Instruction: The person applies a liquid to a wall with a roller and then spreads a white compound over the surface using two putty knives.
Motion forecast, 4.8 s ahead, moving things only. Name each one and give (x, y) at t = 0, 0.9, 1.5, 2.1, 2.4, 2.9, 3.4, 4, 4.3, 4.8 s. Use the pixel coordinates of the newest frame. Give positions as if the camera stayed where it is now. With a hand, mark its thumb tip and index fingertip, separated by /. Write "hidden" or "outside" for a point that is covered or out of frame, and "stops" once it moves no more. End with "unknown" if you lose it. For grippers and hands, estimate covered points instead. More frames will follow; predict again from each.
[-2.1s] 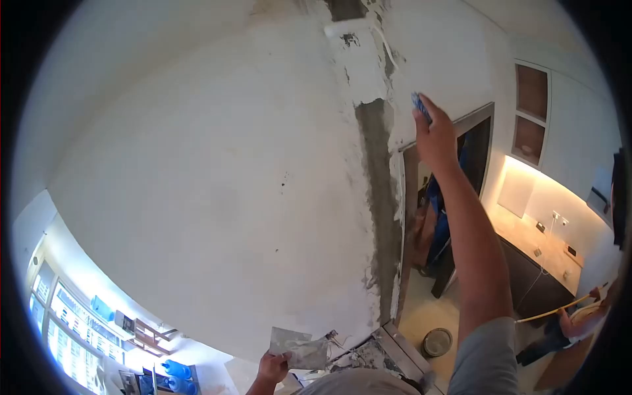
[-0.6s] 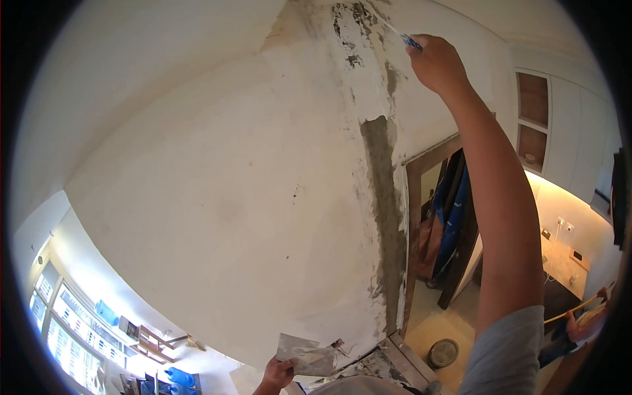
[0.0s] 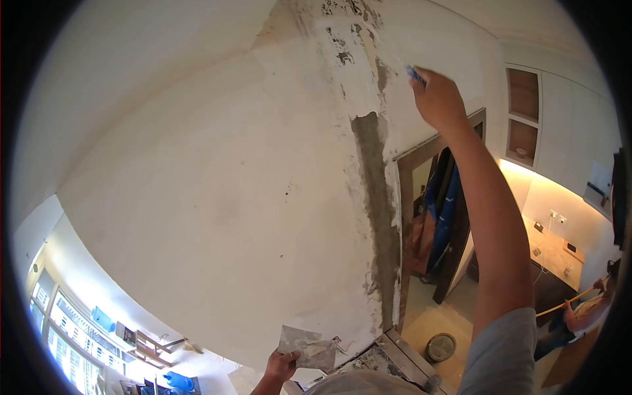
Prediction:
small paint roller with blue handle: (391, 49) (380, 63) (381, 52) (358, 58) (351, 56) (356, 18) (353, 88) (356, 163) (366, 144) (377, 196)
pair of wide metal putty knives: (307, 350) (311, 348) (316, 344) (311, 346) (316, 343) (320, 341) (315, 342) (313, 339) (313, 344) (311, 347)
left hand: (296, 353)/(298, 341) (302, 353)/(302, 341) (304, 349)/(307, 338) (299, 351)/(303, 339) (303, 349)/(307, 338) (308, 348)/(312, 336) (305, 347)/(309, 335) (303, 345)/(306, 332) (302, 349)/(305, 337) (301, 354)/(303, 342)
right hand: (414, 79)/(416, 70) (404, 98)/(409, 84) (419, 80)/(415, 64) (366, 100)/(371, 84) (359, 96)/(362, 86) (370, 44)/(367, 20) (367, 130)/(378, 107) (377, 222)/(383, 203) (397, 194)/(398, 180) (402, 241)/(403, 229)

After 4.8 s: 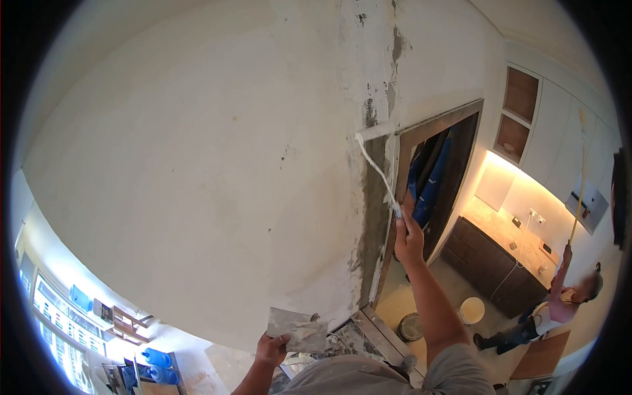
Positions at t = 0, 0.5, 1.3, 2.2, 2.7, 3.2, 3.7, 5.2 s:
small paint roller with blue handle: (377, 170) (380, 107) (387, 94) outside (387, 76) (378, 207) (380, 162) (377, 255)
pair of wide metal putty knives: (297, 330) (304, 329) (307, 331) (309, 330) (309, 328) (308, 332) (310, 333) (314, 330)
left hand: (288, 337)/(289, 324) (294, 337)/(295, 324) (295, 337)/(297, 323) (299, 337)/(300, 323) (297, 335)/(299, 320) (297, 338)/(298, 325) (298, 338)/(301, 325) (303, 334)/(306, 320)
right hand: (400, 220)/(402, 208) (408, 164)/(408, 149) (407, 152)/(411, 139) (424, 12)/(419, 17) (416, 128)/(418, 117) (400, 248)/(401, 234) (410, 210)/(410, 196) (400, 286)/(400, 276)

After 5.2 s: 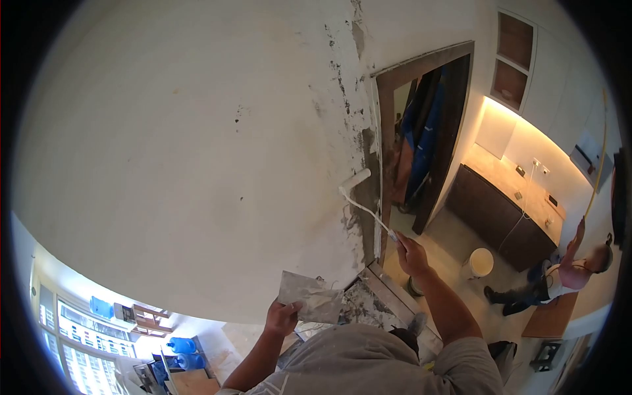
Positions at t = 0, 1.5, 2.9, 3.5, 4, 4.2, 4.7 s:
small paint roller with blue handle: (369, 211) (374, 202) (375, 177) (386, 241) (454, 358) (453, 384) (441, 386)
pair of wide metal putty knives: (309, 298) (306, 303) (298, 298) (319, 292) (391, 287) (416, 292) (416, 301)
left hand: (298, 304)/(301, 288) (294, 310)/(297, 293) (288, 307)/(289, 291) (307, 297)/(311, 280) (384, 290)/(389, 277) (412, 290)/(415, 280) (419, 298)/(417, 291)
right hand: (398, 244)/(396, 232) (401, 232)/(400, 222) (401, 173)/(408, 175) (401, 252)/(405, 252) (447, 379)/(449, 381) outside (436, 386)/(433, 387)

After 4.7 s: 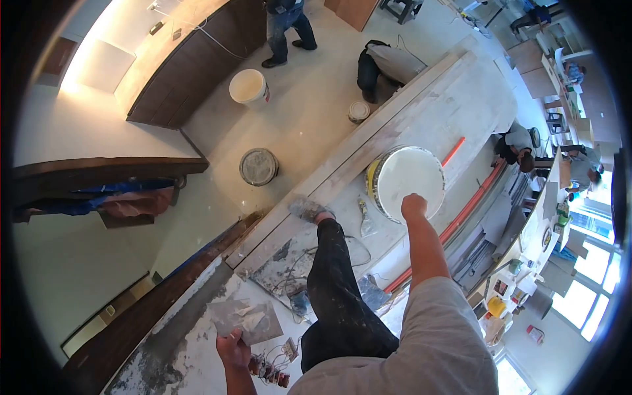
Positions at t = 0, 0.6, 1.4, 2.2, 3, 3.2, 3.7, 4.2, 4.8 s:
small paint roller with blue handle: (411, 193) (397, 192) (408, 226) (437, 226) (229, 360) (195, 392) (172, 379) outside (170, 368)
pair of wide metal putty knives: (245, 321) (254, 314) (237, 358) outside outside outside outside outside outside
left hand: (237, 330)/(231, 311) (247, 322)/(241, 305) (231, 375)/(220, 348) outside outside outside outside outside outside
right hand: (408, 203)/(409, 204) (396, 197)/(396, 200) (417, 239)/(419, 240) (450, 255)/(453, 244) (302, 370)/(284, 363) (216, 394)/(203, 383) (172, 373)/(171, 367) outside (181, 363)/(188, 363)

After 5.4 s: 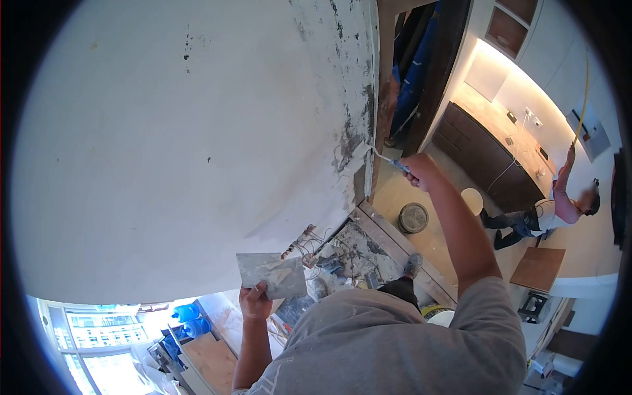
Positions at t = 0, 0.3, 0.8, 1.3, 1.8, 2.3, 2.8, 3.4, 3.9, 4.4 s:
small paint roller with blue handle: (379, 156) (379, 155) (387, 145) (397, 107) (386, 149) (384, 147) (380, 159) (371, 181) (365, 184) (359, 180)
pair of wide metal putty knives: (272, 276) (274, 274) (279, 274) (275, 275) (287, 272) (290, 266) (291, 262) (291, 261) (290, 261) (282, 261)
left hand: (263, 284)/(259, 265) (264, 283)/(260, 264) (270, 284)/(266, 264) (265, 285)/(262, 265) (276, 283)/(275, 262) (279, 275)/(278, 256) (280, 272)/(279, 253) unknown
right hand: (400, 160)/(401, 167) (399, 157)/(400, 162) (412, 141)/(413, 147) (442, 104)/(443, 112) (407, 151)/(407, 158) (408, 151)/(410, 158) (403, 166)/(404, 175) (379, 194)/(382, 189) (378, 204)/(381, 195) (375, 212)/(377, 196)

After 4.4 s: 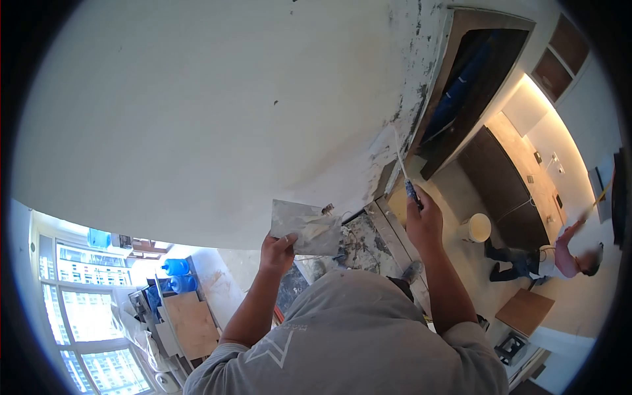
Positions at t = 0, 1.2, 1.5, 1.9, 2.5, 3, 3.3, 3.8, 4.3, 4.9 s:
small paint roller with blue handle: (402, 166) (407, 154) (414, 157) (406, 175) (404, 181) (406, 176) (410, 174) (411, 170) (414, 171) (430, 150)
pair of wide metal putty knives: (305, 228) (306, 232) (310, 232) (314, 231) (316, 229) (319, 234) (326, 236) (326, 228) (329, 230) (318, 231)
left hand: (291, 237)/(293, 221) (294, 240)/(296, 223) (298, 239)/(299, 223) (302, 237)/(304, 222) (304, 236)/(306, 219) (308, 240)/(309, 224) (315, 241)/(315, 226) (316, 234)/(317, 218) (317, 237)/(319, 220) (307, 238)/(308, 220)
right hand: (410, 199)/(414, 186) (417, 190)/(422, 179) (422, 186)/(424, 181) (416, 188)/(414, 192) (407, 191)/(407, 191) (406, 185)/(409, 185) (411, 182)/(412, 184) (416, 182)/(415, 184) (419, 182)/(417, 183) (453, 168)/(445, 170)

